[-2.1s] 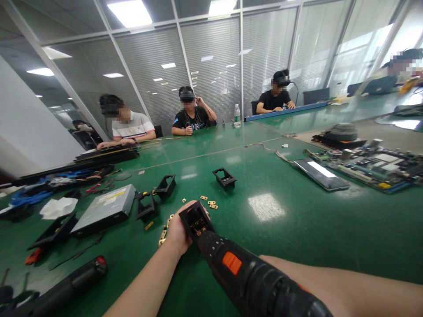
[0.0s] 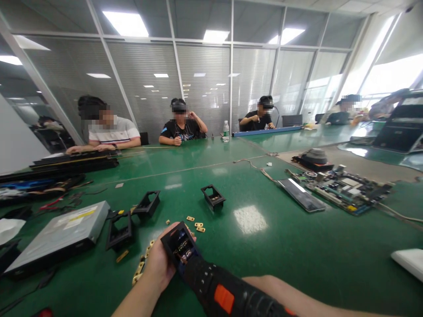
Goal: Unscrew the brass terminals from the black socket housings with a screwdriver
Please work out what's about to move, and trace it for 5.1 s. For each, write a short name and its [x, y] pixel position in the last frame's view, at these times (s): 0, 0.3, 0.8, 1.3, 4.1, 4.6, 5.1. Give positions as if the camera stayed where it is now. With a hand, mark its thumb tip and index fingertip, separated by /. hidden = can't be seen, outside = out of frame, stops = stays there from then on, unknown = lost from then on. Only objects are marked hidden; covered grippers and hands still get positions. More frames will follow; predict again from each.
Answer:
black and orange cordless screwdriver: [235, 299] [244, 306] outside outside outside outside outside

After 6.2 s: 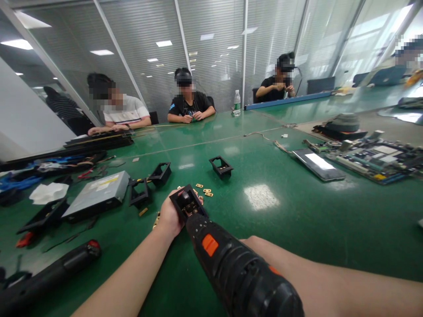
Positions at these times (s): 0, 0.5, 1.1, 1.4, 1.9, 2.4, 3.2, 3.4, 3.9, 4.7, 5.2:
right hand: outside/[259, 304] outside/[250, 303] outside/[225, 304] outside/[233, 307] outside/[227, 307] outside/[246, 306] outside/[233, 302] outside/[238, 301] outside/[247, 303] outside/[235, 297] outside/[247, 299]

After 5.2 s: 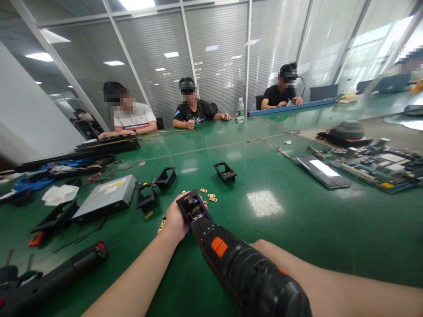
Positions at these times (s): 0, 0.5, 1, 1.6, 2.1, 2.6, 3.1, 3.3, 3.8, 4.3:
black and orange cordless screwdriver: [246, 270] [244, 264] [242, 266] [241, 263] [242, 263] [241, 268] stops
right hand: outside/[255, 303] outside/[256, 300] outside/[251, 296] [230, 284]/[228, 285] [207, 231]/[201, 238] outside/[249, 304] outside/[258, 302] outside/[256, 302] outside/[254, 308] outside/[256, 306]

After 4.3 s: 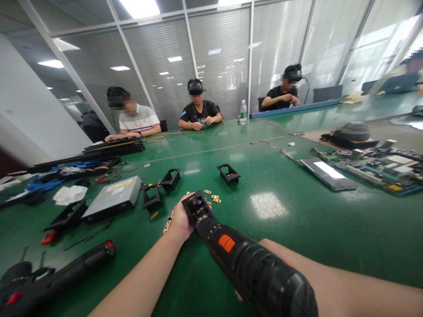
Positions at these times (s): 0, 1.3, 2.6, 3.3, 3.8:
right hand: outside/[262, 302] outside/[237, 288] outside outside outside

